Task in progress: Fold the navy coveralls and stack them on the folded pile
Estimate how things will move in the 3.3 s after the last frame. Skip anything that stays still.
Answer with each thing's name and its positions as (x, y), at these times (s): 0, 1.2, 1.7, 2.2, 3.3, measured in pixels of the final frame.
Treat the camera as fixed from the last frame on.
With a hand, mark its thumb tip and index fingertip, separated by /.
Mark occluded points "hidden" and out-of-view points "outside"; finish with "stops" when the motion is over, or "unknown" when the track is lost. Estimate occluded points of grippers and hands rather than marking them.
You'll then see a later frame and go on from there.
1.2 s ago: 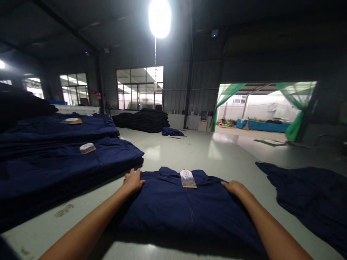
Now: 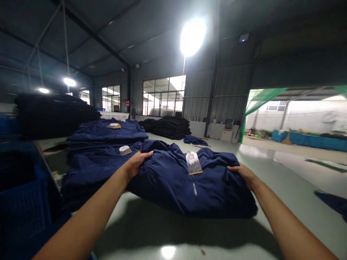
navy coverall with hang tag: (191, 184) (126, 161) (129, 167) (135, 158) (135, 158)
left hand: (156, 153)/(154, 150) (110, 153)/(110, 148) (117, 166)/(110, 157) (139, 159)/(141, 153) (320, 239)/(323, 231)
right hand: (227, 169)/(225, 161) (144, 146)/(145, 145) (146, 156)/(149, 153) unknown

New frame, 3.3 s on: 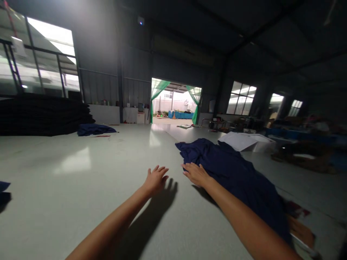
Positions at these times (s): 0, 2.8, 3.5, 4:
navy coverall with hang tag: (236, 177) (110, 214) (100, 211) (103, 212)
left hand: (166, 177)/(169, 170) (100, 200)/(97, 192) (69, 190)/(77, 188) (45, 208)/(70, 192)
right hand: (184, 172)/(182, 165) (135, 183)/(142, 171) (121, 175)/(126, 165) (122, 188)/(121, 184)

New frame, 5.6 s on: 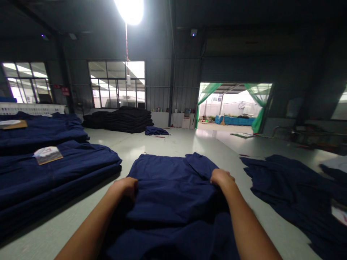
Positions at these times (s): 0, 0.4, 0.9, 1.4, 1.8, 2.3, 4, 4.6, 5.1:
navy coverall with hang tag: (173, 206) (173, 205) (171, 209) (164, 209) (159, 202) (163, 200) (166, 200) (179, 206) (171, 210)
left hand: (132, 202)/(137, 193) (164, 213)/(164, 185) (164, 207)/(160, 183) (172, 198)/(175, 182) (195, 220)/(190, 191) (214, 217)/(199, 185) (212, 200)/(214, 188) (182, 160)/(170, 146) (138, 169)/(136, 159)

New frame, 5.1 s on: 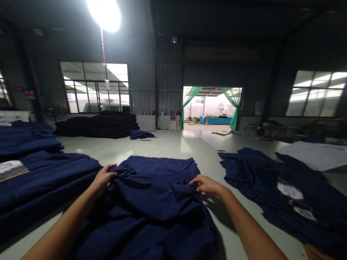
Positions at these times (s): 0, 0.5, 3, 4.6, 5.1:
navy coverall with hang tag: (155, 208) (152, 208) (155, 211) (153, 216) (154, 215)
left hand: (120, 173)/(119, 164) (109, 173)/(104, 172) (118, 183)/(118, 167) (109, 168)/(109, 170) unknown
right hand: (200, 191)/(189, 187) (198, 189)/(194, 186) (194, 184)/(198, 188) (213, 191)/(208, 191) (219, 207)/(213, 200)

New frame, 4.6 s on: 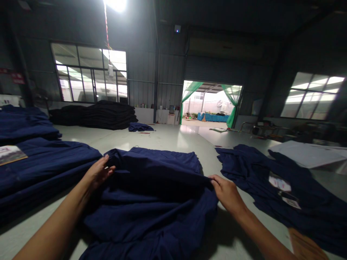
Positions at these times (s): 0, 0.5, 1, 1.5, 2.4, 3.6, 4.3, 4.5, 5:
navy coverall with hang tag: (155, 202) (155, 201) (155, 202) (156, 202) (157, 201) (162, 200) (159, 199) stops
right hand: (212, 181)/(207, 181) (217, 196)/(211, 189) (222, 215)/(211, 217) (201, 193)/(198, 191) (187, 213)/(182, 197) (197, 179)/(198, 176) (184, 194)/(179, 183) (188, 197)/(180, 184) (167, 220)/(168, 198)

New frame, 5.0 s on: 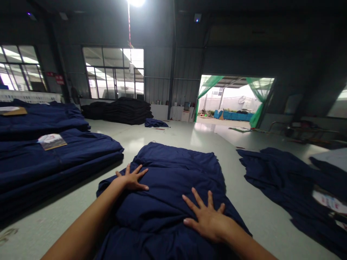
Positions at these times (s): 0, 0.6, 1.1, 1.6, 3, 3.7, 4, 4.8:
navy coverall with hang tag: (173, 195) (177, 189) (177, 185) (178, 183) (178, 176) stops
left hand: (149, 189)/(147, 170) (160, 186)/(161, 170) (145, 219)/(165, 202) (167, 195)/(171, 194) (161, 174)/(170, 168) (154, 167)/(159, 162) (158, 178)/(160, 174) (161, 174)/(159, 168)
right hand: (184, 219)/(184, 196) (200, 195)/(199, 182) (224, 230)/(194, 201) (208, 194)/(199, 193) (209, 184)/(207, 176) (221, 175)/(211, 166) (223, 186)/(217, 183) (217, 179)/(208, 171)

